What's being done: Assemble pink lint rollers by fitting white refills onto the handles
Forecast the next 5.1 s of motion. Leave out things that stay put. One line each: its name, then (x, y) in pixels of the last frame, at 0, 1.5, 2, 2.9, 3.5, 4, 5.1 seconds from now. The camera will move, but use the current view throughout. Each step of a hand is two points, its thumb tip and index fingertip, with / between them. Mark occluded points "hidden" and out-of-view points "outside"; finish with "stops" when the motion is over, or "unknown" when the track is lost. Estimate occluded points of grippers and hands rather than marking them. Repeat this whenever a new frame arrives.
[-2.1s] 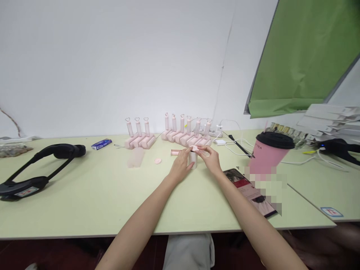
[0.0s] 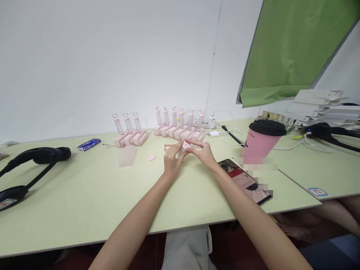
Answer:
white lint roller refill: (185, 149) (185, 147) (192, 145) (190, 147) (184, 145) (178, 141) (149, 151)
round pink end cap: (186, 144) (189, 144) (202, 140) hidden hidden hidden hidden
round pink end cap: (151, 157) (151, 157) (148, 156) (176, 148) (179, 144) (169, 137) hidden
pink handle with heart loop: hidden (204, 145) (204, 145) (204, 145) (204, 145) (204, 145) (197, 148)
left hand: (186, 151)/(183, 140) (179, 151)/(184, 139) (150, 160)/(148, 155) (181, 149)/(181, 140) (182, 149)/(181, 140) (176, 147)/(171, 134) (145, 146)/(135, 146)
right hand: (185, 149)/(185, 140) (182, 152)/(187, 140) (195, 142)/(203, 141) (194, 144)/(198, 145) (190, 145)/(187, 146) (183, 151)/(182, 147) (194, 150)/(195, 143)

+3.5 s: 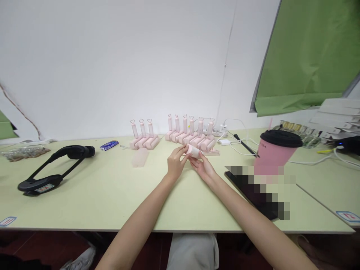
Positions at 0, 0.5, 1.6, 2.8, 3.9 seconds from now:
white lint roller refill: (193, 151) (187, 147) (160, 155) stops
round pink end cap: (188, 149) (178, 142) hidden hidden hidden
pink handle with heart loop: (213, 153) (213, 153) (205, 155) (201, 173) (194, 159)
left hand: (190, 154)/(190, 146) (184, 152)/(180, 140) (156, 150)/(147, 149) (203, 180)/(205, 167) (190, 162)/(187, 157)
right hand: (199, 152)/(196, 152) (192, 156)/(190, 153) (203, 157)/(204, 150) (203, 162)/(201, 160) (202, 158)/(193, 151)

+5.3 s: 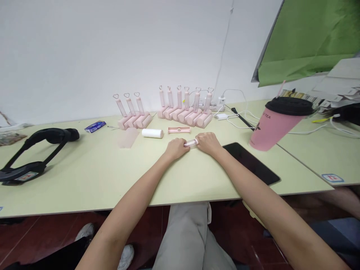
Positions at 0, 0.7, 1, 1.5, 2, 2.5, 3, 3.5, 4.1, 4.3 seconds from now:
white lint roller refill: (152, 133) (152, 133) (152, 133) (152, 133) (154, 132) (180, 127) (195, 125) (198, 129) (201, 136) (201, 135)
pink roller holder frame: (179, 130) (179, 130) (179, 130) (179, 130) (179, 130) (180, 131) (181, 132) (181, 133) (197, 143) (197, 144)
pink handle with heart loop: (191, 143) (194, 144) (195, 143) (188, 137) (205, 131) (222, 133) stops
left hand: (187, 147)/(184, 148) (188, 146)/(186, 146) (187, 144)/(187, 145) (185, 137)/(189, 130) (160, 132)/(153, 128) (185, 133)/(178, 117) (185, 136)/(187, 119) (179, 137)/(178, 131) (192, 145)/(190, 131) (193, 143)/(192, 131)
right hand: (198, 142)/(198, 142) (199, 142)/(199, 143) (201, 143)/(199, 144) (191, 143)/(189, 137) (207, 130)/(209, 128) (192, 128)/(185, 124) (202, 123)/(199, 121) (203, 124)/(204, 119) (208, 123)/(207, 125) (210, 124)/(209, 126)

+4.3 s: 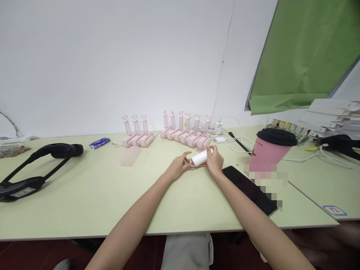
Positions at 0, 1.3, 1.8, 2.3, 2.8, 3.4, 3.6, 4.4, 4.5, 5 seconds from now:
white lint roller refill: (200, 157) (192, 151) (192, 155) (189, 156) (195, 156) (196, 158) (195, 159) (172, 154) stops
pink roller holder frame: (197, 166) (192, 159) (195, 161) (193, 164) (194, 171) (195, 173) (195, 173) (178, 156) stops
pink handle with heart loop: (219, 158) (219, 158) (219, 158) (219, 158) (219, 158) (219, 158) (219, 158) (202, 155) (195, 157) (190, 158)
left hand: (193, 165)/(192, 152) (187, 158)/(185, 152) (196, 168)/(186, 146) (198, 162)/(189, 146) (201, 164)/(194, 151) (202, 166)/(195, 153) (201, 166)/(192, 153) (178, 148)/(175, 151) (175, 148)/(173, 150) (176, 148)/(173, 149)
right hand: (208, 147)/(208, 148) (199, 148)/(198, 142) (198, 150)/(194, 145) (195, 151)/(191, 147) (200, 148)/(195, 150) (201, 150)/(196, 153) (199, 150)/(195, 155) (205, 158)/(203, 154) (201, 158)/(197, 153) (192, 161)/(191, 155)

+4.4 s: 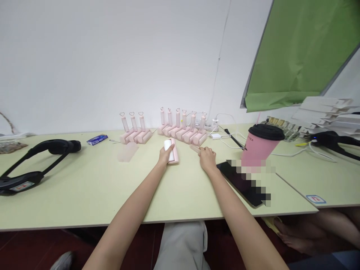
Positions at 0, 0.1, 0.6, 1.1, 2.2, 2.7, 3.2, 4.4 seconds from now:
white lint roller refill: (168, 149) (166, 149) (167, 149) (170, 151) (169, 155) (178, 148) (177, 151) (151, 136)
pink roller holder frame: (174, 151) (172, 151) (173, 151) (176, 153) (175, 157) (183, 152) (182, 153) (155, 137)
pink handle with heart loop: (196, 149) (190, 151) (184, 151) (186, 153) (185, 158) (191, 154) (191, 154) (146, 122)
translucent pink roller cover: (128, 152) (128, 152) (128, 152) (128, 152) (129, 148) (170, 149) (177, 151) (151, 138)
left hand: (174, 144)/(172, 147) (171, 143)/(169, 146) (172, 143)/(170, 145) (177, 145)/(174, 146) (134, 149)/(128, 146) (171, 143)/(169, 141) (180, 149)/(176, 144) (152, 136)/(151, 136)
right hand: (201, 153)/(199, 149) (196, 153)/(193, 149) (187, 156)/(187, 150) (190, 155)/(188, 150) (182, 161)/(186, 158) (189, 156)/(190, 153) (189, 156)/(189, 153) (191, 156)/(186, 154)

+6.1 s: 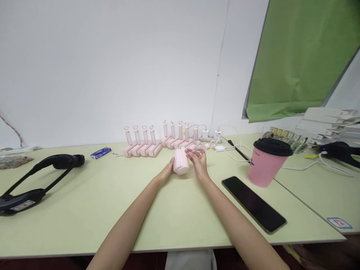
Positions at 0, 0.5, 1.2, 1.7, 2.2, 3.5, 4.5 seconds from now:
pink handle with heart loop: (194, 153) (188, 157) (192, 156) (188, 158) (184, 165) (183, 167) (178, 166)
pink roller holder frame: (185, 160) (174, 157) (183, 155) (178, 160) (174, 166) hidden hidden
translucent pink roller cover: (179, 161) (168, 157) (146, 151) (129, 161) (132, 164) stops
white lint roller refill: (179, 161) (169, 157) (177, 154) (172, 159) (168, 163) (152, 166) (152, 166)
left hand: (174, 156)/(182, 159) (167, 155)/(168, 157) (147, 150)/(142, 150) (147, 154)/(138, 148) (176, 162)/(170, 154) (181, 172)/(181, 164) (175, 168)/(172, 167)
right hand: (190, 152)/(197, 150) (195, 154)/(195, 161) (194, 158)/(192, 154) (190, 161)/(187, 156) (182, 168)/(187, 165) (186, 169)/(183, 168) (190, 170)/(192, 166)

